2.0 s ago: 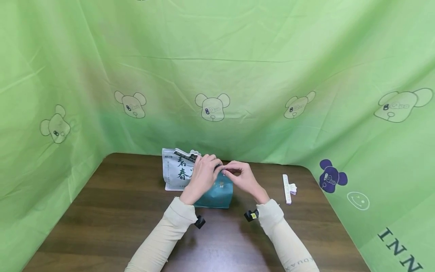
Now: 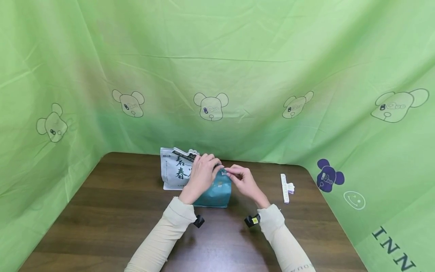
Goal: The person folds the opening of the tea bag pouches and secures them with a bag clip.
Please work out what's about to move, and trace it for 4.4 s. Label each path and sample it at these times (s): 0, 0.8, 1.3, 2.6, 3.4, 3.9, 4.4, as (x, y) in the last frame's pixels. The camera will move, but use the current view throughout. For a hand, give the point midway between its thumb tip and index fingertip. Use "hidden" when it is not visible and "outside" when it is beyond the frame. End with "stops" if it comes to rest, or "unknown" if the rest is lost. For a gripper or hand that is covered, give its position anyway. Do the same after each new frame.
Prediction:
right hand: (237, 172) (239, 174) (240, 174) (294, 176) (298, 187) (298, 183) (295, 185)

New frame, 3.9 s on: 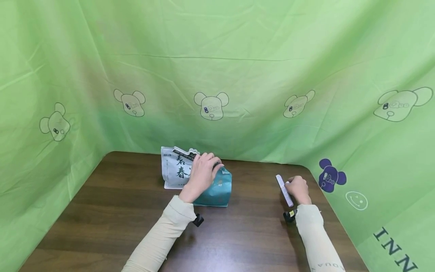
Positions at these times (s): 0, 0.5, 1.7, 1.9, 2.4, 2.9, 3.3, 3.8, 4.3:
light purple bag clip: (285, 190) (283, 191) (245, 170) (241, 170) (242, 177) (238, 180) (238, 181) (237, 180) (232, 179)
right hand: (299, 183) (296, 185) (261, 171) (257, 173) (257, 175) (254, 178) (253, 177) (252, 177) (246, 175)

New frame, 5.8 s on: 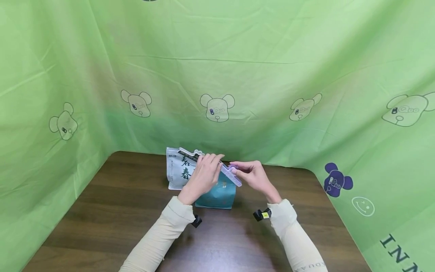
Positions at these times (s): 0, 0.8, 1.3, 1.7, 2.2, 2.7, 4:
teal tea pouch: (217, 188) (216, 187) (216, 187) (217, 188) (218, 188) (230, 186) (232, 175)
light purple bag clip: (230, 175) (228, 172) (228, 172) (228, 171) (226, 170) (240, 167) (241, 158)
left hand: (235, 160) (226, 164) (226, 164) (228, 165) (229, 167) (243, 162) (244, 154)
right hand: (243, 168) (243, 168) (243, 167) (237, 166) (235, 169) (249, 165) (251, 156)

